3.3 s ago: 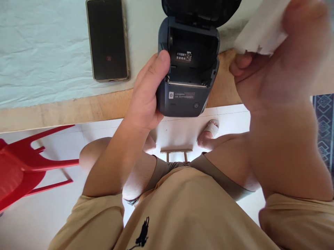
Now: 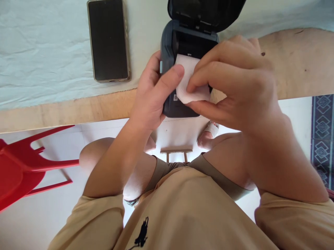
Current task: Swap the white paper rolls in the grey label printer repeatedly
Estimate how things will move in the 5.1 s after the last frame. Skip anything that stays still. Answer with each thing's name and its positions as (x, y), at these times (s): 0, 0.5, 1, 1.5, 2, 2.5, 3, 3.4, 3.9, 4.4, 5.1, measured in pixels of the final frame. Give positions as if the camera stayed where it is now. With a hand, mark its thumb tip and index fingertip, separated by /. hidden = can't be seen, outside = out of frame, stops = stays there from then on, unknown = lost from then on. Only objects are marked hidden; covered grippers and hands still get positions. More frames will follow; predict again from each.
grey label printer: (188, 69) (189, 68) (189, 70) (190, 67) (194, 75) (194, 71) (192, 69) (194, 69) (195, 72) (190, 70) (191, 71)
white paper roll with narrow core: (191, 72) (194, 71) (196, 75) (195, 97) (192, 108) (192, 102) (188, 101) (197, 67) (198, 70) outside (276, 36)
left hand: (181, 64)/(180, 57) (190, 80)/(179, 53) (190, 92)/(180, 50) (187, 85)/(178, 44) (184, 76)/(186, 58) (158, 52)/(186, 54) (155, 53)/(179, 49) (176, 63)/(182, 51) (179, 64)/(185, 50) (172, 59)/(180, 54) (174, 59)/(182, 54)
right hand: (198, 101)/(194, 88) (200, 102)/(206, 64) unknown

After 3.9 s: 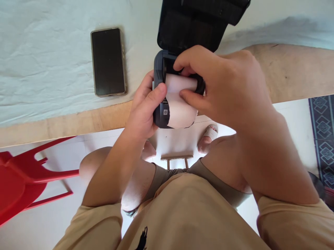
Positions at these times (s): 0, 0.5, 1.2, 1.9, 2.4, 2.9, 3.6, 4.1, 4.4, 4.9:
white paper roll with narrow core: (181, 86) (264, 31) (248, 54) (244, 60) stops
white paper roll with wide black core: (211, 77) (211, 77) (211, 77) (210, 76) (243, 48) (187, 75) (176, 89) (180, 88) (179, 89) (179, 114)
left hand: (163, 83)/(168, 72) (158, 79)/(165, 74) (159, 80)/(166, 74) (161, 80)/(166, 74) (159, 80)/(166, 75) (160, 81)/(166, 74) (168, 87)/(166, 76) (178, 105)/(168, 73) (177, 105)/(166, 74) (175, 103)/(166, 69)
right hand: (188, 94)/(183, 67) (289, 22)/(256, 16) (239, 72)/(252, 32) (210, 91)/(203, 68) (253, 52)/(254, 17) (198, 89)/(189, 54) (185, 114)/(179, 102) (214, 67)/(241, 6) (215, 72)/(223, 45) (193, 92)/(191, 52)

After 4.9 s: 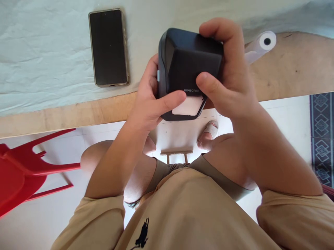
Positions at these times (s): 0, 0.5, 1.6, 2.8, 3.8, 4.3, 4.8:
grey label printer: (188, 74) (187, 75) (188, 73) (180, 73) stops
white paper roll with wide black core: (188, 105) (186, 103) (191, 69) (274, 26) (222, 67) stops
left hand: (186, 91)/(176, 54) (159, 60)/(176, 57) (166, 59)/(182, 59) (161, 62)/(175, 64) (161, 60)/(177, 61) (162, 62)/(174, 65) (161, 60)/(177, 60)

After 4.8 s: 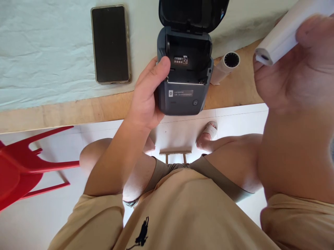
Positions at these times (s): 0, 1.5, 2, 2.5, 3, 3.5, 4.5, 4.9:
grey label printer: (185, 72) (186, 73) (182, 75) (184, 74) (184, 73) (183, 71) (182, 64) (180, 66)
white paper roll with narrow core: hidden (219, 45) (199, 50) (198, 57) (187, 69) (185, 60) (184, 71) (181, 65)
left hand: (165, 57)/(182, 58) (172, 61)/(181, 58) (168, 64)/(178, 60) (167, 61)/(180, 59) (169, 60)/(180, 64) (176, 75)/(173, 59) (155, 52)/(178, 55) (174, 77)/(171, 60)

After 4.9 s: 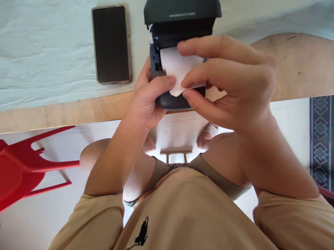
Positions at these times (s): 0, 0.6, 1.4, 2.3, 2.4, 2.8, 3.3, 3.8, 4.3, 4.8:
grey label printer: (180, 66) (183, 66) (182, 67) (189, 69) (190, 67) (186, 69) (187, 68) (183, 66) (184, 69) (189, 69)
white paper roll with narrow core: (181, 65) (185, 67) (184, 68) (193, 74) (190, 82) (184, 105) (185, 105) (180, 95) (180, 95) (188, 60)
left hand: (175, 77)/(172, 60) (177, 86)/(174, 55) (180, 83)/(172, 52) (187, 96)/(178, 50) (185, 90)/(174, 48) (173, 71)/(174, 52) (177, 80)/(180, 55) (148, 52)/(185, 45) (149, 52)/(183, 52) (166, 58)/(195, 50)
right hand: (195, 98)/(184, 88) (211, 72)/(205, 28) (219, 66)/(210, 42) unknown

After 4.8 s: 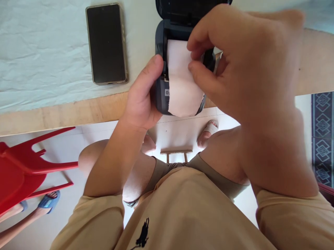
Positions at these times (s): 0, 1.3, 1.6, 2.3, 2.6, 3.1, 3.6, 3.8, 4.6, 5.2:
white paper roll with narrow core: (182, 58) hidden (282, 30) (275, 38) (272, 42) stops
white paper roll with wide black core: (218, 59) (218, 59) (218, 59) (218, 59) (222, 63) (249, 51) (214, 47) (196, 45) (178, 68) (186, 69)
left hand: (159, 57)/(189, 48) (157, 57)/(182, 51) (158, 57)/(184, 53) (159, 53)/(187, 49) (158, 52)/(188, 49) (159, 53)/(186, 49) (165, 57)/(184, 53) (168, 59)/(184, 53) (176, 77)/(170, 60) (181, 86)/(171, 53)

